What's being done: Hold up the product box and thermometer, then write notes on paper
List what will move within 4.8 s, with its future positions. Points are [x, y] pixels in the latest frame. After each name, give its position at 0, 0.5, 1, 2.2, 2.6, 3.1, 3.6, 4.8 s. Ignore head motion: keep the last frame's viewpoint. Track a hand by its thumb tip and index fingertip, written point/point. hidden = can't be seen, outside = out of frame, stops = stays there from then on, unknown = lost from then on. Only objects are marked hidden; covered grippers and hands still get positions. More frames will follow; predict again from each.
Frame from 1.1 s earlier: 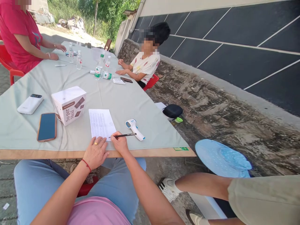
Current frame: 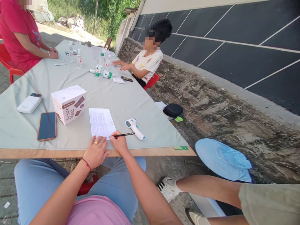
white and brown product box: [69, 104] [69, 104] [69, 104] hidden [77, 109] stops
white infrared thermometer: [135, 128] [135, 128] [135, 128] [124, 119] [93, 112] [89, 109] stops
black pen: [123, 135] [123, 135] [122, 138] [109, 121] stops
right hand: [111, 136]/[112, 138] [112, 136]/[112, 138] [114, 131]/[111, 128] [122, 124]/[123, 122] [89, 117]/[89, 124] [84, 113]/[84, 120] stops

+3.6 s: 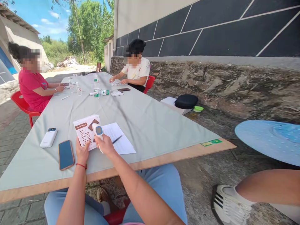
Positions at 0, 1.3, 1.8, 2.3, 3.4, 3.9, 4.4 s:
white infrared thermometer: [98, 133] [98, 133] [110, 139] [111, 139] [124, 135] [141, 130] [145, 135]
right hand: [96, 137]/[97, 143] [95, 137]/[97, 143] [106, 144]/[108, 149] [108, 146]/[109, 151] [117, 144]/[120, 149] [141, 136]/[144, 131] [128, 138]/[125, 135]

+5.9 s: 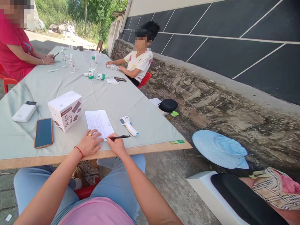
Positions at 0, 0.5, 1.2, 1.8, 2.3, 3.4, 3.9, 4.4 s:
white and brown product box: [65, 110] [65, 110] [65, 110] [65, 110] [65, 110] [65, 110] [62, 107] [59, 111]
white infrared thermometer: [128, 125] [128, 125] [128, 125] [128, 125] [128, 125] [128, 125] [128, 125] [122, 120]
black pen: [120, 137] [119, 137] [119, 137] [120, 137] [120, 137] [121, 135] [94, 120] [94, 120]
left hand: [100, 146]/[103, 141] [100, 146]/[103, 141] [100, 146]/[103, 141] [100, 146]/[103, 141] [100, 146]/[103, 141] [100, 145]/[103, 140] [70, 119]/[47, 113] [64, 119]/[52, 116]
right hand: [108, 138]/[108, 140] [108, 139]/[108, 140] [109, 139]/[108, 140] [109, 139]/[109, 140] [109, 139]/[109, 140] [113, 129]/[110, 128] [107, 122]/[105, 116] [120, 124]/[121, 124]

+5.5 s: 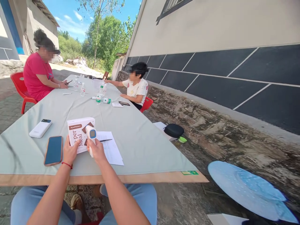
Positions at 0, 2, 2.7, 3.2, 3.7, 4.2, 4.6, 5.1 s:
white and brown product box: [81, 134] [80, 132] [74, 126] [79, 125] stops
white infrared thermometer: [91, 136] [92, 135] [131, 140] [139, 149] stops
black pen: [105, 140] [105, 140] [105, 140] [109, 140] [140, 158] [134, 160] stops
left hand: [79, 139]/[75, 136] [78, 138]/[75, 136] [77, 138]/[64, 133] [93, 149]/[95, 147] [109, 165]/[110, 161] stops
right hand: [87, 139]/[88, 143] [87, 138]/[88, 143] [130, 146]/[132, 141] [112, 143]/[110, 141] [121, 157]/[121, 158] [117, 162]/[116, 163] stops

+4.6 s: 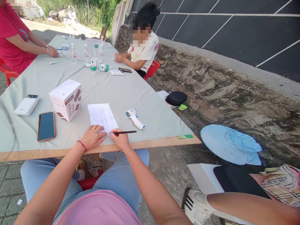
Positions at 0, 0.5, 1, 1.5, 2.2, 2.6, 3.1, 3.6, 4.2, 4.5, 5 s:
white and brown product box: [66, 100] [66, 100] [66, 100] [66, 100] [66, 100] [66, 100] [64, 100] [65, 107] [74, 110] [74, 108] [73, 107]
white infrared thermometer: [135, 119] [135, 119] [135, 119] [135, 119] [135, 119] [135, 119] [135, 119] [128, 117] [78, 125] [81, 125] [83, 125]
black pen: [124, 132] [124, 132] [125, 132] [124, 132] [125, 132] [125, 134] [95, 115] [99, 115] stops
left hand: [104, 138]/[106, 135] [104, 138]/[106, 134] [104, 138]/[106, 134] [104, 138]/[106, 134] [104, 138]/[106, 135] [103, 138]/[105, 135] [73, 114]/[50, 107] [62, 115]/[55, 110] [69, 116]/[66, 112] [70, 115]/[67, 111] [70, 113]/[67, 110]
right hand: [111, 133]/[110, 135] [112, 133]/[111, 135] [112, 133]/[111, 135] [112, 133]/[111, 134] [112, 133]/[112, 134] [116, 127]/[113, 126] [108, 118]/[105, 114] [126, 120]/[129, 120] [80, 130]/[84, 133] [79, 129]/[80, 131] [79, 128]/[80, 129]

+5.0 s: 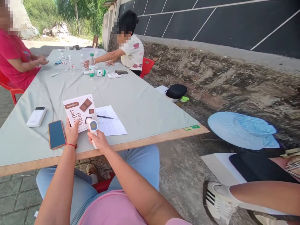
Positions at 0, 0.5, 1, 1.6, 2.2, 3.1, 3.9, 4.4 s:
white infrared thermometer: [93, 128] [92, 129] [93, 129] [93, 128] [100, 124] [142, 118] stops
black pen: [105, 117] [105, 117] [105, 117] [105, 117] [105, 117] [102, 119] [133, 132] [132, 133]
left hand: [78, 119]/[75, 117] [78, 120]/[74, 117] [78, 119]/[75, 117] [78, 120]/[74, 117] [77, 121]/[67, 119] [99, 132]/[98, 123] [115, 144]/[115, 139] [115, 144]/[115, 139]
right hand: [88, 132]/[88, 133] [88, 133]/[89, 134] [88, 133]/[89, 134] [88, 133]/[90, 135] [99, 129]/[99, 125] [109, 120]/[108, 121] [120, 135]/[120, 136] [119, 136]/[118, 137]

